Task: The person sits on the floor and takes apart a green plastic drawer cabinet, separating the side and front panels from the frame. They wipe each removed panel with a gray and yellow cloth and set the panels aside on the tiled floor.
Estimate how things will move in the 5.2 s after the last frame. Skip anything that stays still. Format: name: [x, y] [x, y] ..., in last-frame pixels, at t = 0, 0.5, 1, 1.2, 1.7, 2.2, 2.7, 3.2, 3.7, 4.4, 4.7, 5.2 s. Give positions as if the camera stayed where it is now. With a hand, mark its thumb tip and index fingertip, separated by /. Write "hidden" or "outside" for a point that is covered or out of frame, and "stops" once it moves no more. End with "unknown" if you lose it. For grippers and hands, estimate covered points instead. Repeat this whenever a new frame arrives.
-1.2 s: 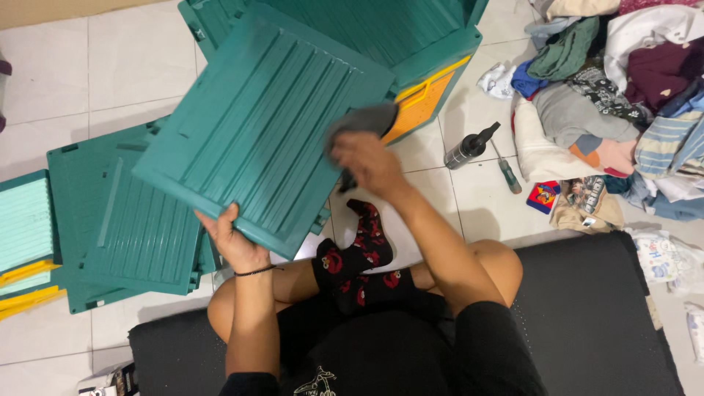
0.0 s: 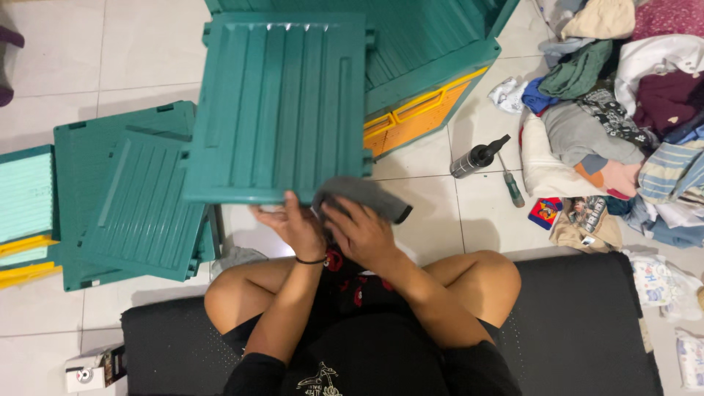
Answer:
green ribbed plastic panel: [280, 110] [311, 87] [302, 90] [287, 86] [294, 86] [295, 87] [300, 90] [316, 102] [358, 230] [373, 238] [359, 213] [353, 208]
gray and yellow cloth: [361, 198] [421, 137] [372, 162] [438, 122] [438, 142] [411, 194] [353, 164] [357, 201] [439, 284] [436, 257] [410, 244] [396, 243]
left hand: [287, 197]/[254, 193] [229, 174]/[243, 162] [291, 175]/[282, 165] [297, 180]/[286, 170] [310, 184]/[298, 174] [298, 188]/[290, 180] [304, 188]/[291, 176] [302, 198]/[294, 187] [307, 309]/[303, 296] [329, 282]/[316, 271] [318, 250]/[305, 242] [316, 242]/[305, 237]
right hand: [337, 223]/[330, 204] [397, 168]/[390, 141] [359, 184]/[345, 161] [400, 161]/[395, 131] [403, 179]/[393, 157] [436, 172]/[446, 169] [344, 189]/[349, 160] [365, 220]/[354, 204] [456, 246]/[455, 234] [437, 221]/[440, 219] [416, 206]/[418, 201] [409, 211]/[410, 203]

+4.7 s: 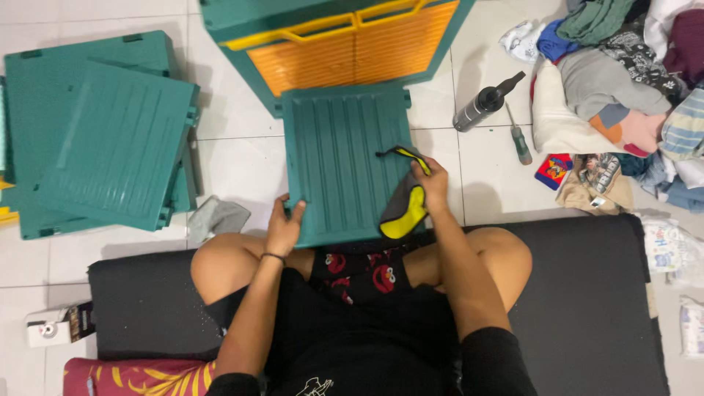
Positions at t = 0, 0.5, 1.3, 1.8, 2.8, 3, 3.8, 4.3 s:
gray and yellow cloth: [404, 200] [389, 200] [375, 171] [384, 208] [384, 214] [382, 217] [376, 179] [377, 157]
left hand: [303, 202]/[289, 195] [303, 198]/[291, 194] [346, 193]/[338, 170] [340, 188]/[335, 164] [340, 187]/[336, 166] [341, 186]/[336, 166] [337, 191]/[331, 166] [342, 187]/[333, 166]
right hand: [412, 159]/[414, 153] [404, 166]/[406, 157] [360, 178]/[360, 161] [370, 227]/[365, 206] [367, 230]/[359, 217] [370, 234]/[362, 212] [364, 197]/[359, 170] [370, 163]/[372, 141]

